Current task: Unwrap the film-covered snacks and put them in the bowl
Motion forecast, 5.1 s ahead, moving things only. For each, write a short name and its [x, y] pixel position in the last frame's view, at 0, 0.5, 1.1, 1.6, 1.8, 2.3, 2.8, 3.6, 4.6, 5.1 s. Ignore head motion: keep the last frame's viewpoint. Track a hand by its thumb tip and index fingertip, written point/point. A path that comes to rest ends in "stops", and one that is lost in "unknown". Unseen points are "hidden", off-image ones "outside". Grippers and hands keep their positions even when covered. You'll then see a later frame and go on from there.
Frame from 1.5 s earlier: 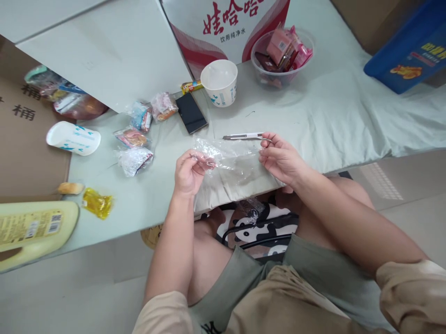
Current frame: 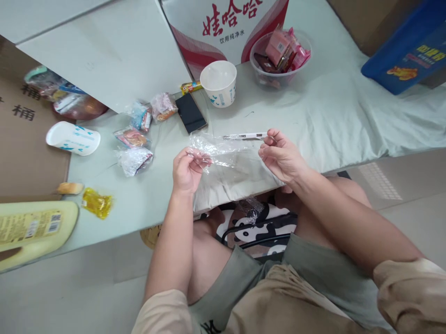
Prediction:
clear plastic film: [225, 155] [223, 156] [222, 171] [231, 171] [244, 169] [242, 167] [236, 166] [236, 175] [235, 157] [238, 158]
left hand: [196, 154]/[195, 158] [193, 153]/[192, 158] [191, 149]/[191, 162] [223, 171]/[218, 153] [230, 176]/[231, 166] [226, 156]/[226, 158] [219, 156]/[217, 156] [214, 152]/[214, 158] [226, 162]/[218, 156] [221, 160]/[219, 156]
right hand: [259, 153]/[269, 136] [260, 150]/[268, 136] [258, 143]/[260, 141] [249, 161]/[252, 138] [274, 134]/[279, 114] [246, 157]/[239, 154] [254, 158]/[248, 158] [254, 176]/[240, 183] [246, 157]/[247, 144] [251, 152]/[245, 148]

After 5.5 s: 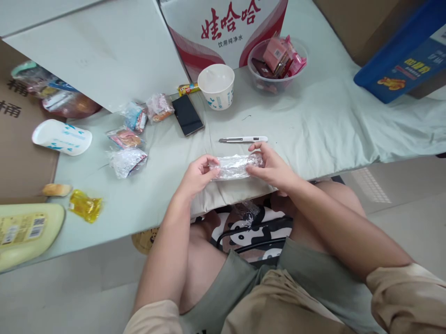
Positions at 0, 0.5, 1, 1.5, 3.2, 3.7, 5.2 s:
clear plastic film: [235, 166] [243, 153] [233, 166] [250, 124] hidden [216, 79] [216, 79]
clear plastic film wrapper: [160, 108] [160, 108] [160, 108] [160, 108] [160, 108] [159, 108] [204, 133]
left hand: [221, 168]/[218, 165] [227, 163]/[219, 155] [234, 165]/[232, 160] [216, 155]/[218, 156] [211, 158]/[208, 166] [214, 156]/[212, 164] [210, 150]/[200, 134]
right hand: [245, 169]/[247, 153] [247, 164]/[252, 162] [236, 170]/[243, 163] [257, 132]/[262, 127] [206, 96]/[220, 94] [180, 124]/[172, 122] [250, 142]/[248, 140]

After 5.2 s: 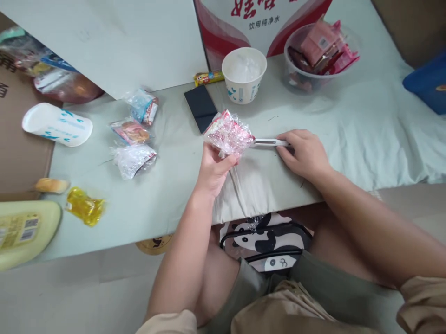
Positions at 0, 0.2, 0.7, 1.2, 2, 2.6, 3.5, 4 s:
clear plastic film wrapper: [229, 134] [233, 138] [233, 142] [235, 142] [235, 146] [241, 161] [242, 158] [242, 166]
red snack packet: [229, 131] [233, 136] [233, 139] [235, 139] [234, 143] [246, 159] [248, 156] [247, 162]
white utility knife: [273, 143] [285, 133] [267, 155] [266, 151] [282, 144] [293, 142] stops
left hand: [239, 155]/[223, 133] [243, 160]/[226, 137] [248, 161]/[226, 145] [247, 165]/[228, 143] [250, 168]/[220, 139] [229, 152]/[223, 156] [207, 143]/[210, 144] [216, 157]/[213, 156]
right hand: [278, 146]/[274, 143] [287, 139]/[282, 141] [270, 159]/[266, 171] [270, 158]/[260, 165] [281, 147]/[277, 143] [258, 174]/[252, 158] [273, 157]/[270, 140] [282, 174]/[280, 174]

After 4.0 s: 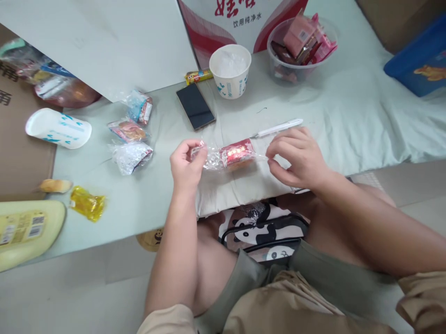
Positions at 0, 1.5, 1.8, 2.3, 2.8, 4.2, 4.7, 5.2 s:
clear plastic film wrapper: [231, 155] [234, 173] [234, 175] [241, 176] [242, 181] [233, 164] stops
red snack packet: [237, 152] [241, 169] [239, 171] [240, 170] [241, 188] stops
yellow snack packet: [240, 165] [241, 184] [240, 183] [239, 182] [234, 158] stops
left hand: [207, 148]/[204, 147] [200, 147]/[194, 149] [199, 144]/[196, 147] [223, 155]/[208, 136] [220, 167]/[213, 141] [209, 157]/[205, 140] [169, 125]/[179, 130] [163, 123]/[167, 140]
right hand: [269, 160]/[267, 160] [256, 204]/[238, 208] [253, 217]/[229, 196] [274, 164]/[264, 147] [291, 130]/[287, 116] [264, 190]/[236, 178] stops

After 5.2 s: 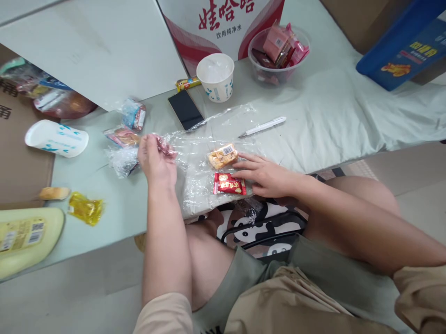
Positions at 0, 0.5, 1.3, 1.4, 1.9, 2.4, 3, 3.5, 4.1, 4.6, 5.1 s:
left hand: [152, 127]/[157, 143] [173, 131]/[173, 145] [152, 127]/[157, 139] [152, 127]/[158, 139] [153, 126]/[157, 137] [136, 132]/[141, 135] [178, 157]/[167, 145] [177, 155]/[167, 143] [180, 151]/[169, 142] [185, 155]/[169, 141] [186, 149]/[175, 140]
right hand: [251, 186]/[228, 177] [254, 131]/[253, 107] [248, 110]/[249, 121] [251, 106]/[249, 118] [257, 96]/[252, 102] [261, 118]/[260, 119] [239, 173]/[235, 169] [264, 173]/[265, 177] [282, 181]/[286, 185] [269, 170]/[262, 178] [248, 170]/[247, 166]

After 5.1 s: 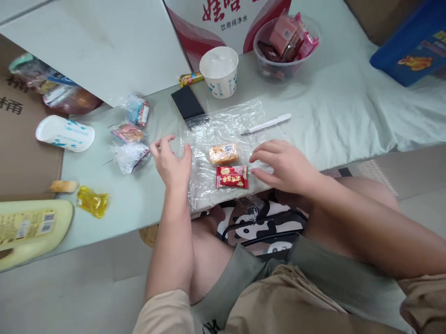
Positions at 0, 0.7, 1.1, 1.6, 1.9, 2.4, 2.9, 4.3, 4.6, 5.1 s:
red snack packet: [232, 176] [244, 159] [239, 163] [271, 125] [293, 44] [274, 43] [277, 45] [293, 37] stops
yellow snack packet: [224, 154] [217, 155] [233, 161] [260, 135] [288, 61] hidden hidden hidden hidden hidden
left hand: [188, 146]/[177, 137] [218, 161]/[215, 148] [228, 169]/[231, 157] [225, 160]/[224, 144] [220, 159]/[225, 154] [217, 159]/[224, 157] [218, 159]/[225, 158] stops
right hand: [249, 168]/[249, 165] [247, 168]/[237, 153] [242, 175]/[235, 154] [260, 138]/[265, 119] [296, 69]/[297, 42] [291, 32]/[289, 27] [287, 46]/[295, 39] [273, 312]/[265, 300] [269, 316]/[259, 296] [268, 313]/[261, 305]

